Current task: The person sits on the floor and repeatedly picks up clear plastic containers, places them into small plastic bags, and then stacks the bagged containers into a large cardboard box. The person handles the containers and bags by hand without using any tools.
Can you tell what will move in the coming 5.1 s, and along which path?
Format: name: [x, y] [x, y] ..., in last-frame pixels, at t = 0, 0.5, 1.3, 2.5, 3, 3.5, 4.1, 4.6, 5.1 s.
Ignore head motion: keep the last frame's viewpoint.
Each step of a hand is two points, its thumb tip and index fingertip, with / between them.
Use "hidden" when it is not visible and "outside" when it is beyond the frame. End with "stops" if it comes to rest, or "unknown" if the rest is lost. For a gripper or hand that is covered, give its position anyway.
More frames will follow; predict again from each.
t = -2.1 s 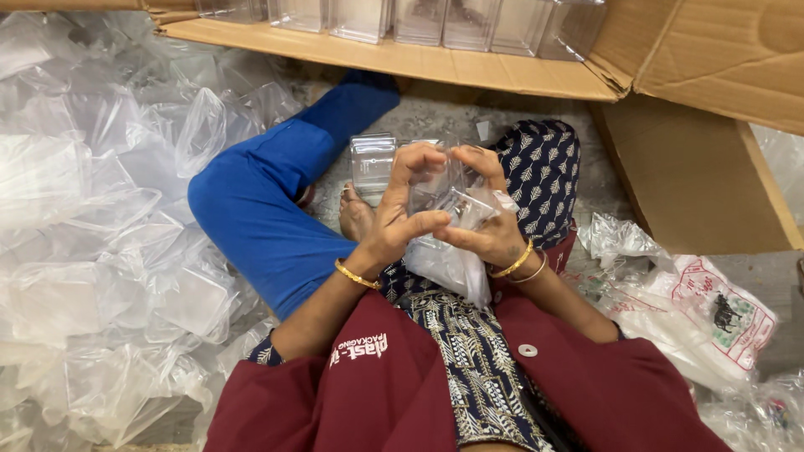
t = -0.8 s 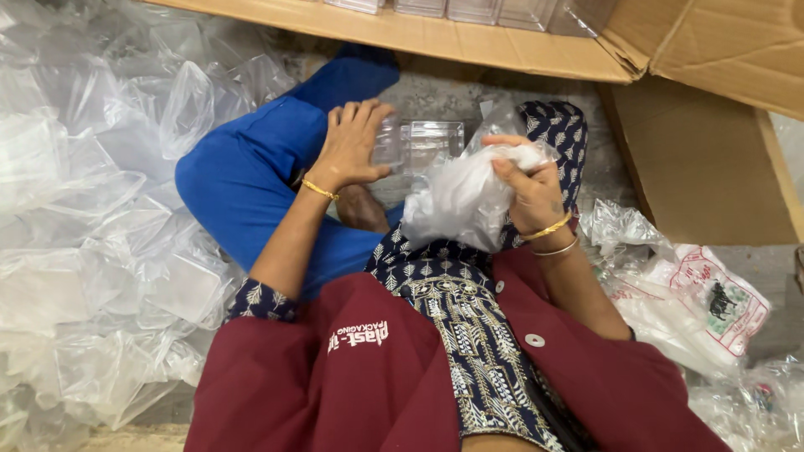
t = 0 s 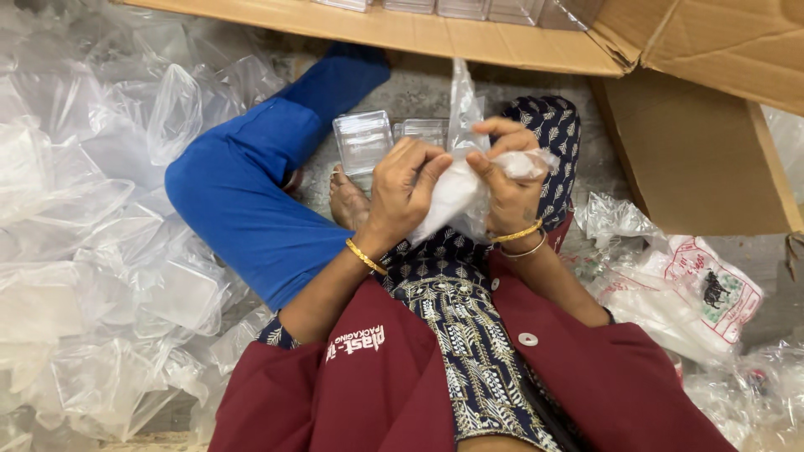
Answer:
bunch of clear plastic bags: [467, 182] [469, 183] [492, 159] [533, 110] [550, 81] [506, 85] [446, 133] [489, 134] [586, 174]
clear plastic container: [425, 136] [425, 136] [425, 136] [275, 49] hidden hidden hidden hidden hidden
small clear plastic bag: hidden [441, 217] [441, 199] [261, 45] hidden hidden hidden hidden hidden
bagged clear plastic container: hidden hidden hidden hidden hidden [231, 371] [231, 371] [260, 365] [217, 358]
left hand: [453, 163]/[442, 158] [455, 199]/[447, 201] [411, 177]/[402, 152] [206, 89]/[222, 74] unknown
right hand: [470, 159]/[488, 156] [477, 155]/[470, 171] [462, 162]/[464, 155] [545, 86]/[552, 39] [542, 37]/[549, 18] [483, 45]/[494, 38] [435, 105]/[456, 100] [481, 99]/[489, 103] [607, 120]/[608, 121]

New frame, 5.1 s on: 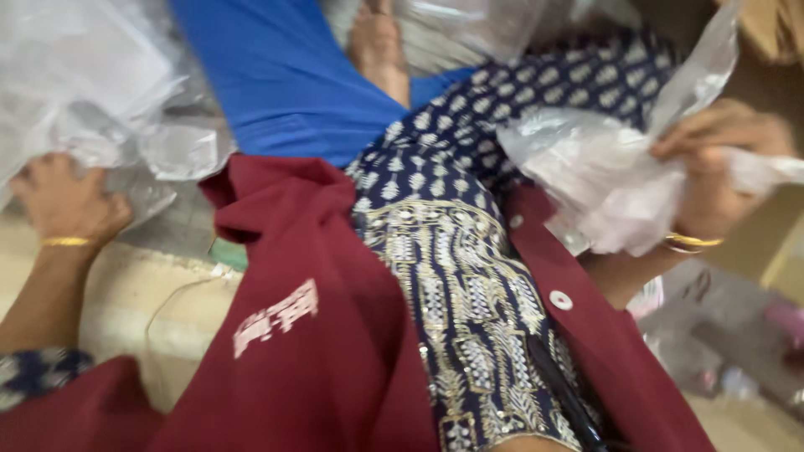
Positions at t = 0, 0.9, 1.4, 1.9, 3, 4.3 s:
bunch of clear plastic bags: [622, 176] [610, 346] [545, 93] [554, 95] [587, 59] [610, 55]
left hand: [112, 198]/[97, 176] [250, 93]/[242, 71] [383, 68]/[381, 30] [547, 50]/[548, 0] [568, 27]/[566, 0] outside
right hand: [691, 135]/[681, 131] [695, 120]/[696, 130] [582, 45]/[583, 46] [576, 35]/[578, 38] [595, 10]/[598, 9] [600, 2]/outside

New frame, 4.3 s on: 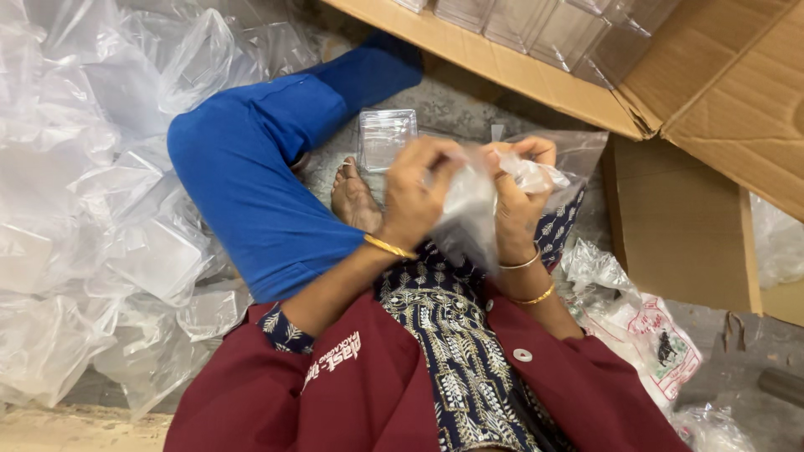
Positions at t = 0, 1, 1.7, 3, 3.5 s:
bunch of clear plastic bags: [509, 182] [505, 204] [484, 236] [500, 182] [516, 196]
clear plastic container: [387, 138] [387, 138] [454, 161] hidden hidden
small clear plastic bag: [465, 207] [450, 234] [459, 201] hidden hidden
left hand: [465, 161]/[461, 144] [407, 189]/[404, 179] [403, 163]/[404, 162] outside outside
right hand: [493, 157]/[517, 149] [504, 162]/[499, 178] [484, 171]/[475, 152] [505, 151]/[504, 140] [557, 169]/[553, 161]

